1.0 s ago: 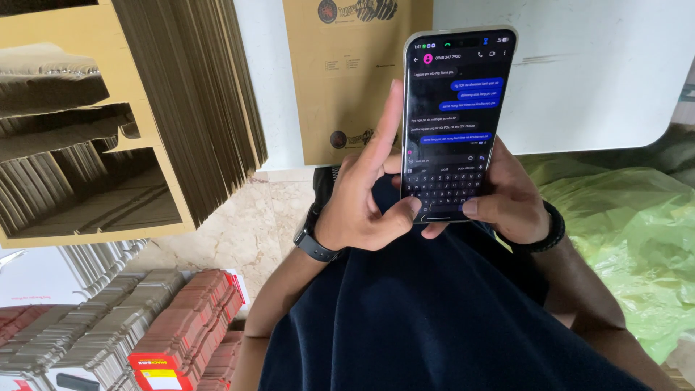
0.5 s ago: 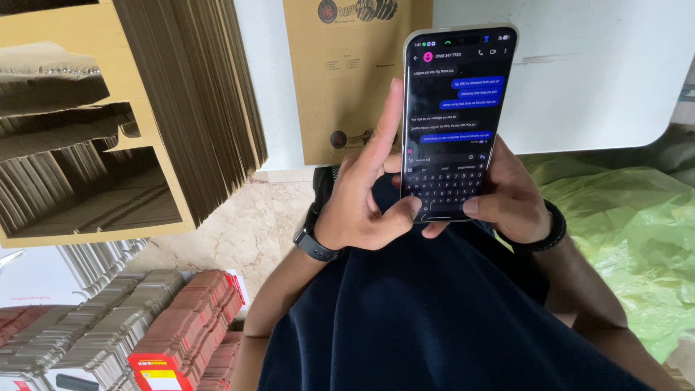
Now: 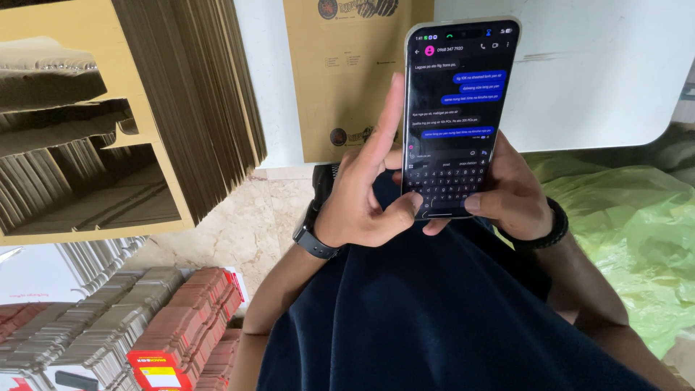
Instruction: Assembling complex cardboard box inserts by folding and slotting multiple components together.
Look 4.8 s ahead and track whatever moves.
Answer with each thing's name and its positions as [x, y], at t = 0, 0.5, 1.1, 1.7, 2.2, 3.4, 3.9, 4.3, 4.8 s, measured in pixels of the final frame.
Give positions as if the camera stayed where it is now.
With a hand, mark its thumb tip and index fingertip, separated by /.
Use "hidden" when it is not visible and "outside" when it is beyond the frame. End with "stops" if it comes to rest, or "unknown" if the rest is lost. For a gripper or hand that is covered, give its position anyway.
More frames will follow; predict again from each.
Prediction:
left hand: [414, 195]/[392, 83] [413, 195]/[392, 84] [413, 195]/[392, 84] [414, 195]/[393, 82] [416, 190]/[390, 84] [425, 180]/[384, 80] [418, 190]/[391, 83] stops
right hand: [460, 200]/[445, 124] [462, 200]/[448, 125] [462, 199]/[442, 128] [457, 189]/[443, 126] [431, 205]/[444, 134] [429, 203]/[434, 132] [444, 180]/[440, 129] [464, 186]/[441, 127] [437, 198]/[439, 126]

